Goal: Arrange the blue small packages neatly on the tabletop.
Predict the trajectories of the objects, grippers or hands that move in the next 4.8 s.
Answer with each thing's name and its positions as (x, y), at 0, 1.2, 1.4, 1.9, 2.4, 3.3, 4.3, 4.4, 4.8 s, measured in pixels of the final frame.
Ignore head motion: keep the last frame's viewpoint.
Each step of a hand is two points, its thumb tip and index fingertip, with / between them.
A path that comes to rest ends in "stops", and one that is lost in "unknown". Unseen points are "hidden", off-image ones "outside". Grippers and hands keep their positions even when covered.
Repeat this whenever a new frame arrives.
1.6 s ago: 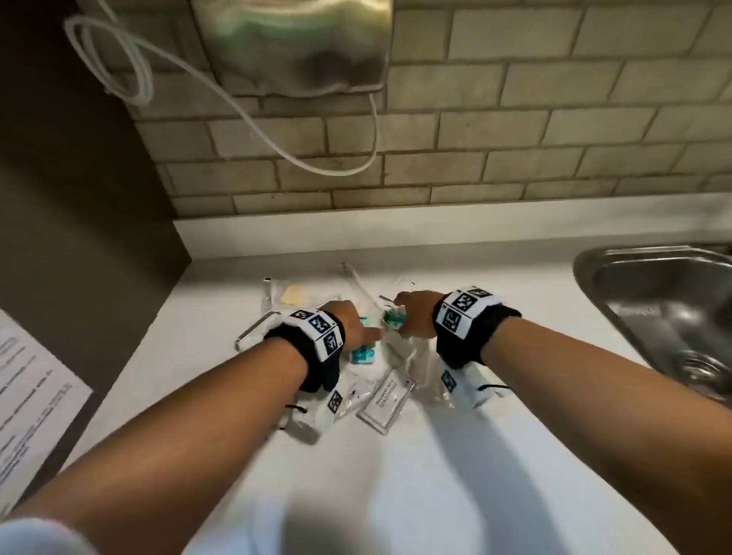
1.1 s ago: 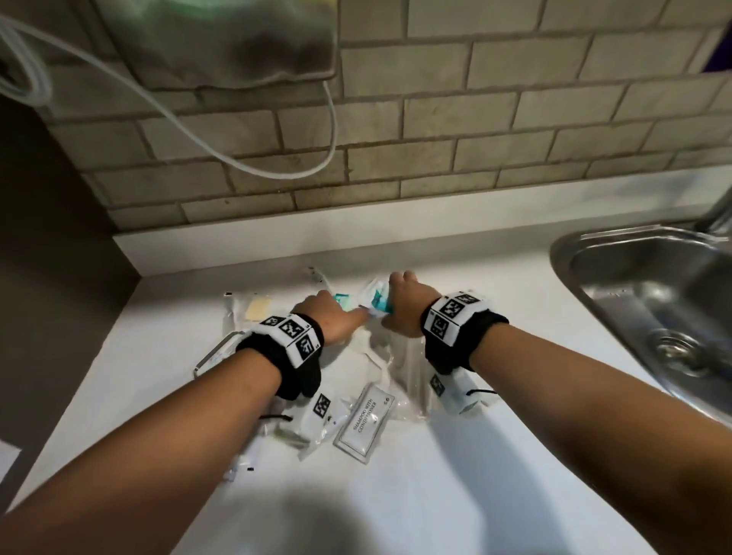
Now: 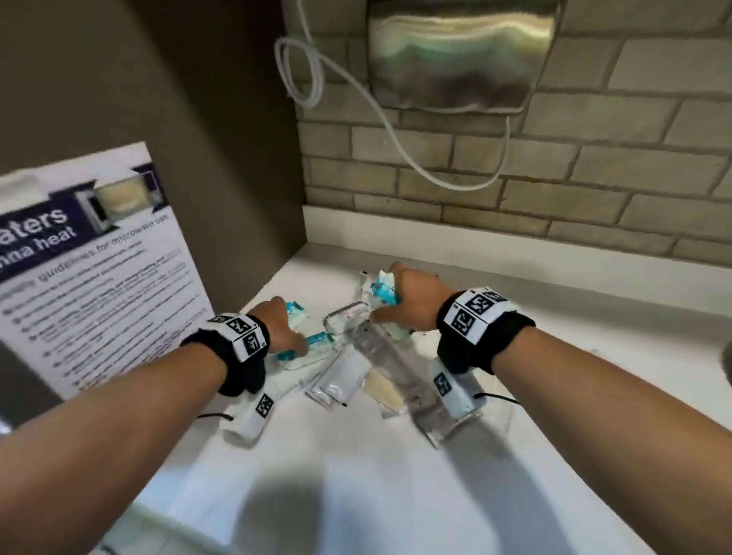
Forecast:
teal wipe packet: (293, 315) (266, 336) (276, 343) (273, 340) stops
teal wipe packet: (313, 343) (293, 326) (296, 328) (292, 328) stops
teal wipe packet: (347, 316) (347, 316) (347, 316) (345, 305) (308, 271) (251, 251) stops
teal wipe packet: hidden hidden hidden hidden (325, 249) hidden (300, 273) (299, 272) (282, 251)
teal wipe packet: (383, 288) (340, 283) (355, 279) (372, 277) (363, 255) (325, 266) (325, 271) (326, 276) (330, 283)
left hand: (310, 347)/(281, 319) (277, 324)/(258, 311) (297, 314)/(261, 310) (343, 329)/(331, 317) (308, 275)/(305, 272) (310, 279)/(285, 297) (318, 299)/(322, 285) (315, 298)/(319, 286) (298, 266)/(291, 252)
right hand: (369, 317)/(389, 283) (325, 304)/(348, 278) (334, 302)/(362, 277) (354, 307)/(374, 273) (342, 279)/(365, 250) (304, 282)/(331, 267) (320, 281)/(330, 260) (320, 280)/(328, 263) (334, 285)/(330, 275)

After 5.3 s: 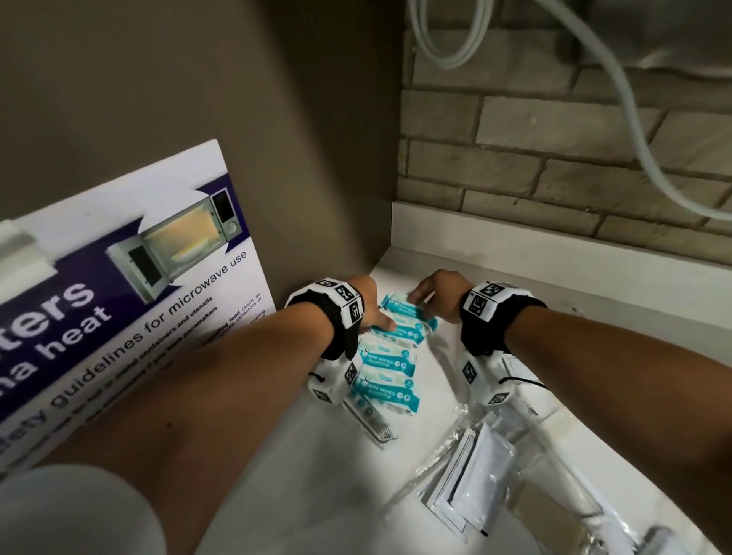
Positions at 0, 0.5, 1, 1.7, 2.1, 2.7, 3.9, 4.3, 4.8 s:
teal wipe packet: (371, 417) (371, 417) (340, 468) (366, 416) (366, 415) (366, 415) (366, 415) (366, 415) (361, 420)
teal wipe packet: (388, 392) (388, 392) (356, 451) (375, 383) (376, 384) (376, 384) (376, 384) (376, 384) (367, 389)
teal wipe packet: (388, 360) (373, 405) (364, 434) (381, 362) (381, 362) (381, 362) (387, 364) (387, 362) hidden
teal wipe packet: (400, 332) (383, 364) (357, 411) (357, 411) (392, 347) (393, 336) (378, 341) (375, 342) hidden
teal wipe packet: (408, 310) (398, 313) (398, 313) (398, 313) (400, 309) (392, 309) (396, 314) stops
left hand: (400, 330)/(371, 319) (390, 368)/(385, 344) (327, 478)/(336, 431) (341, 428)/(341, 375) (382, 331)/(357, 312) (380, 331)/(365, 318) (373, 347)/(358, 333) (374, 343)/(355, 334) (356, 411)/(331, 368)
right hand: (424, 314)/(413, 301) (395, 378)/(391, 362) (401, 419)/(384, 399) (379, 373)/(376, 359) (405, 318)/(414, 293) (403, 320)/(404, 303) (392, 342)/(383, 325) (388, 342)/(380, 325) (382, 393)/(365, 374)

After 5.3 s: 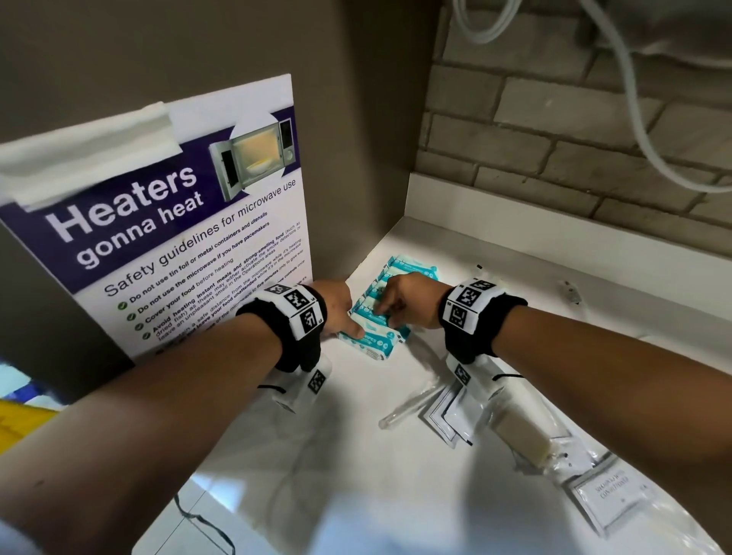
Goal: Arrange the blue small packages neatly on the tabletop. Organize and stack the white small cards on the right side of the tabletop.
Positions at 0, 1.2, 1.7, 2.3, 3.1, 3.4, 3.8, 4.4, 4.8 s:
teal wipe packet: (371, 342) (359, 328) stops
bunch of white sachets: (452, 414) (452, 406) (451, 365) (480, 317) (528, 308) (566, 285) (683, 329) (639, 308) (685, 309)
white sachet: hidden (544, 333) (519, 351) (569, 268) (667, 306) (676, 323) outside (680, 322) outside
white sachet: (609, 493) (609, 493) (609, 493) (609, 493) (609, 493) (609, 493) (609, 493) (591, 487) outside
left hand: (365, 333)/(343, 316) (469, 422)/(445, 385) (461, 382)/(449, 365) (498, 324)/(502, 325) (541, 321)/(534, 293) (604, 317)/(611, 283) outside (690, 310)/(692, 292) outside
right hand: (390, 321)/(375, 309) (497, 408)/(476, 382) (544, 355)/(535, 334) (593, 298)/(612, 298) (667, 339)/(708, 299) (684, 353)/(715, 308) outside (635, 505)/(591, 458) outside

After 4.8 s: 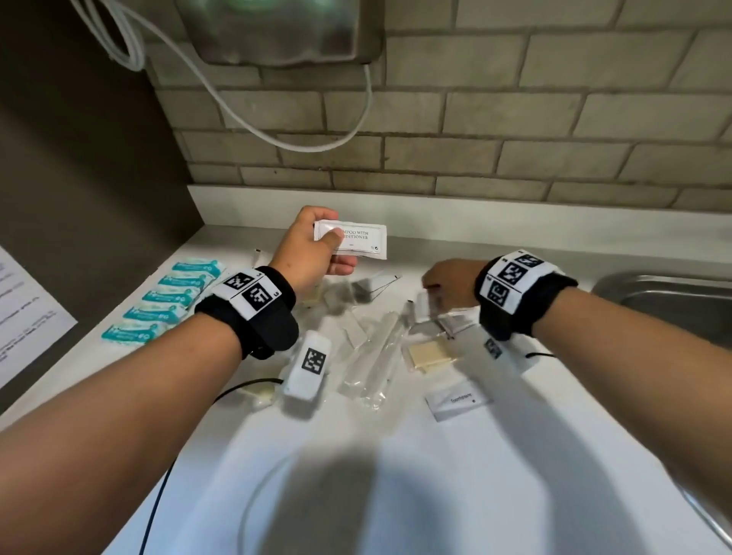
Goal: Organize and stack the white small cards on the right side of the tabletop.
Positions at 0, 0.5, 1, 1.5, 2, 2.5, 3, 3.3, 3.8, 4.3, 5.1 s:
bunch of white sachets: (351, 239) (424, 242) (325, 239) (217, 240) (208, 240) (242, 245) (371, 255) (451, 278) (465, 303) (468, 300) (471, 297)
white sachet: (351, 239) (421, 243) hidden hidden hidden hidden hidden hidden hidden hidden hidden
white sachet: (427, 304) (459, 322) (346, 258) (225, 242) (219, 243) hidden hidden hidden hidden hidden hidden
white sachet: (457, 322) (466, 324) (355, 259) hidden hidden hidden hidden hidden hidden hidden hidden
white sachet: (292, 284) (292, 284) (292, 284) (292, 284) (276, 287) (257, 263) (378, 257) hidden hidden hidden hidden
left hand: (336, 229)/(337, 217) (409, 232)/(410, 221) (312, 217)/(319, 221) (212, 221)/(214, 223) (206, 227)/(208, 226) (235, 231)/(245, 234) (379, 255)/(379, 236) (452, 297)/(453, 275) (449, 320)/(451, 297) (460, 304)/(454, 293) (452, 290)/(447, 297)
right hand: (438, 302)/(441, 303) (465, 344)/(466, 318) (357, 280)/(360, 243) (232, 244)/(253, 211) (292, 286)/(297, 277) (266, 275)/(271, 259) (374, 287)/(393, 255) (456, 314)/(471, 297) (459, 327)/(469, 299) (474, 311)/(480, 299) (482, 303)/(488, 293)

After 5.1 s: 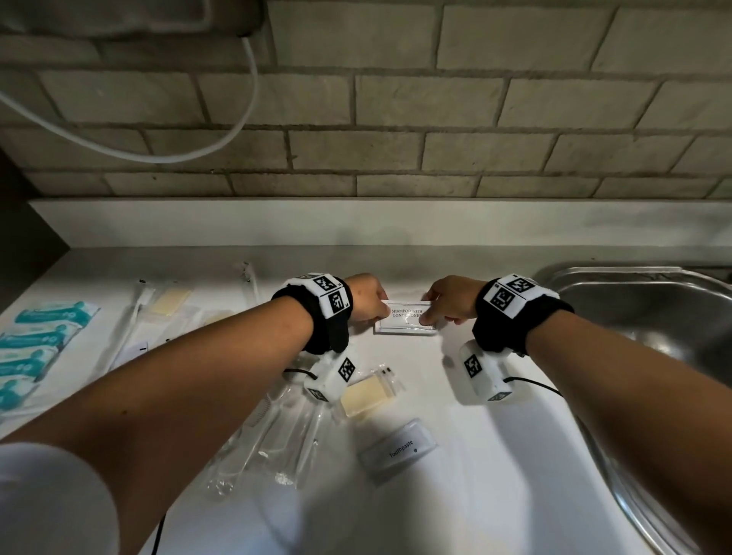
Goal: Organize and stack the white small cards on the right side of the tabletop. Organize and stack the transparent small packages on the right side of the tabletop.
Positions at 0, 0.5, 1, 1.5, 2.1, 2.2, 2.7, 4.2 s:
soap in clear wrapper: (168, 301) (168, 301) (168, 301) (171, 298) (175, 295) (179, 297) (138, 420) (352, 340)
soap in clear wrapper: (220, 317) (220, 317) (220, 317) (220, 317) (215, 339) (214, 344) (237, 343) (373, 415)
soap in clear wrapper: (143, 478) (143, 478) (143, 478) (143, 478) (143, 478) (143, 478) (143, 478) (352, 342)
soap in clear wrapper: (366, 395) (366, 395) (366, 395) (366, 395) (366, 395) (366, 395) (366, 395) (371, 418)
left hand: (385, 310)/(380, 318) (387, 307)/(385, 299) (373, 295)/(375, 288) (176, 298)/(175, 282) (180, 319)/(171, 281) (174, 316)/(175, 281) (126, 447)/(153, 399) (353, 355)/(355, 318)
right hand: (418, 322)/(424, 307) (424, 316)/(418, 302) (405, 307)/(409, 271) (208, 340)/(205, 298) (203, 332)/(201, 318) (204, 333)/(199, 324) (237, 340)/(235, 314) (392, 425)/(388, 397)

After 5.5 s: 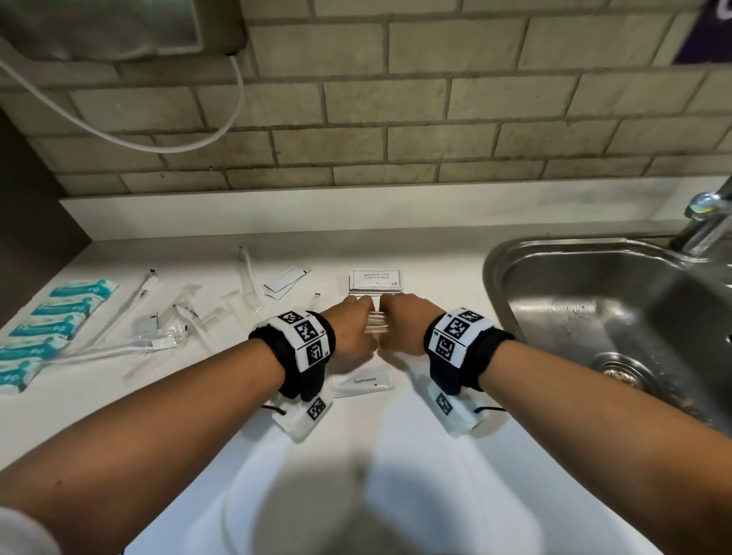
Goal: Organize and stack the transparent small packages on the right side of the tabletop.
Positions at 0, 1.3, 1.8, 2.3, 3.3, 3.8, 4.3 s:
left hand: (375, 340)/(372, 317) (367, 337)/(362, 320) (368, 315)/(352, 298) (367, 310)/(347, 297) (354, 279)/(352, 249) (361, 299)/(365, 274) (351, 292)/(361, 254)
right hand: (388, 349)/(383, 324) (385, 342)/(390, 323) (381, 322)/(397, 324) (384, 318)/(398, 322) (400, 291)/(400, 260) (393, 299)/(393, 281) (396, 290)/(386, 258)

